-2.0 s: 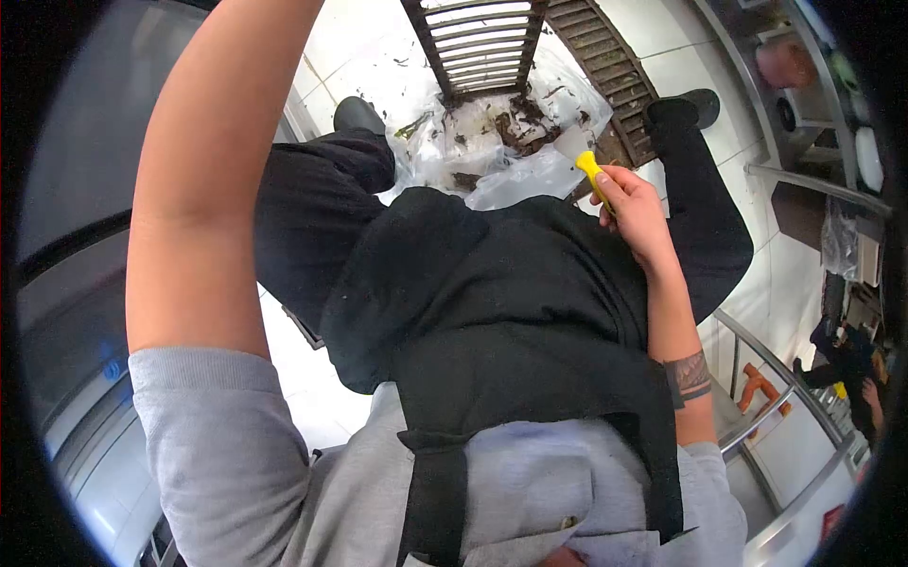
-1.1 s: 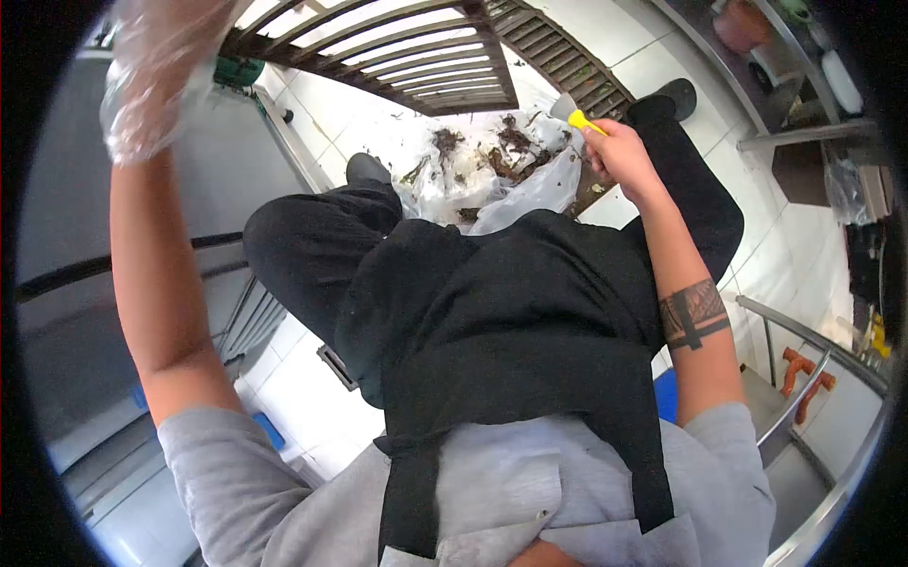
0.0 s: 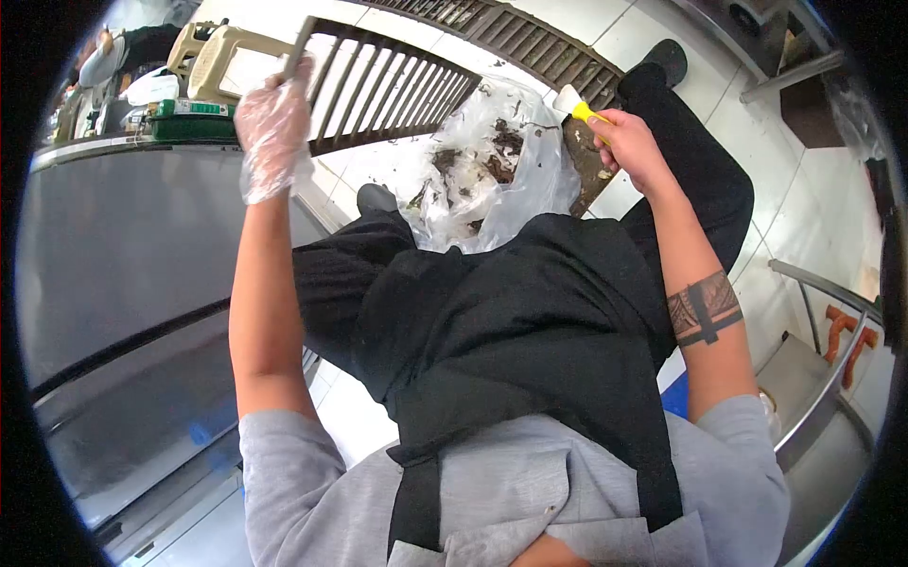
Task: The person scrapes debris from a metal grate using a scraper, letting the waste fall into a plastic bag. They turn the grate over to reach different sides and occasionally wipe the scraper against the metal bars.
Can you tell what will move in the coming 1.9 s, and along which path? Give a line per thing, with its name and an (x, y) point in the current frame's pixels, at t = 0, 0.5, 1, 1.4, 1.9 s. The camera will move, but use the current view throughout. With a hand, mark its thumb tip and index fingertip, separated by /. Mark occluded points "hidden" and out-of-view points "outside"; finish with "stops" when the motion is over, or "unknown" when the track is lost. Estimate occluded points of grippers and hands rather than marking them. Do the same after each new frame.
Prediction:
rusty metal grate: (383, 88) (246, 50) (255, 81) (365, 125) (318, 65)
yellow-handled scraper: (583, 112) outside (500, 27) (655, 14) (461, 89)
left hand: (312, 58)/(298, 81) (96, 88)/(92, 109) unknown
right hand: (590, 121)/(587, 127) outside/(580, 12) (506, 37)/(509, 51) (653, 36)/(647, 44) (477, 91)/(483, 97)

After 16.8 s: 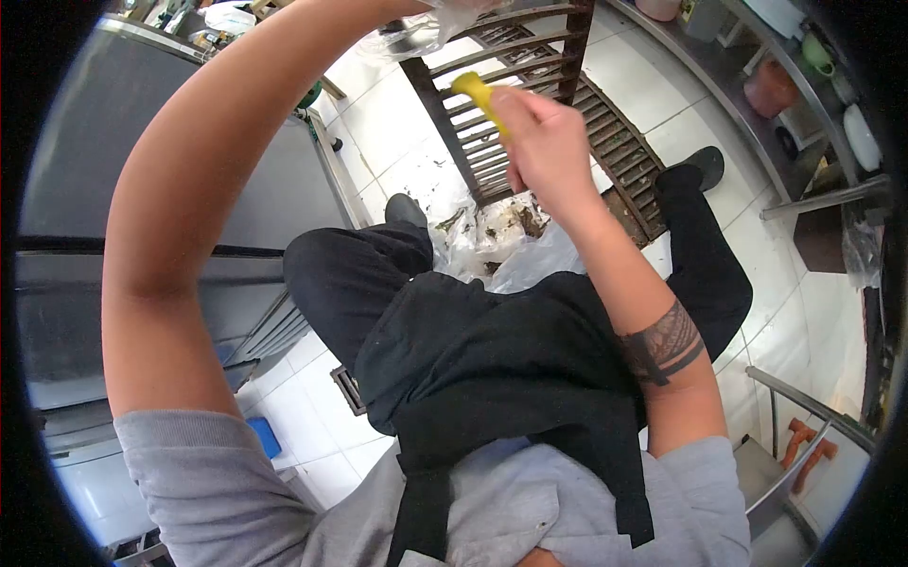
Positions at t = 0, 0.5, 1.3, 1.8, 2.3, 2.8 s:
rusty metal grate: hidden hidden (492, 104) (499, 102) (506, 112) (537, 82)
yellow-handled scraper: hidden hidden (520, 103) (553, 27) (555, 39) (479, 134)

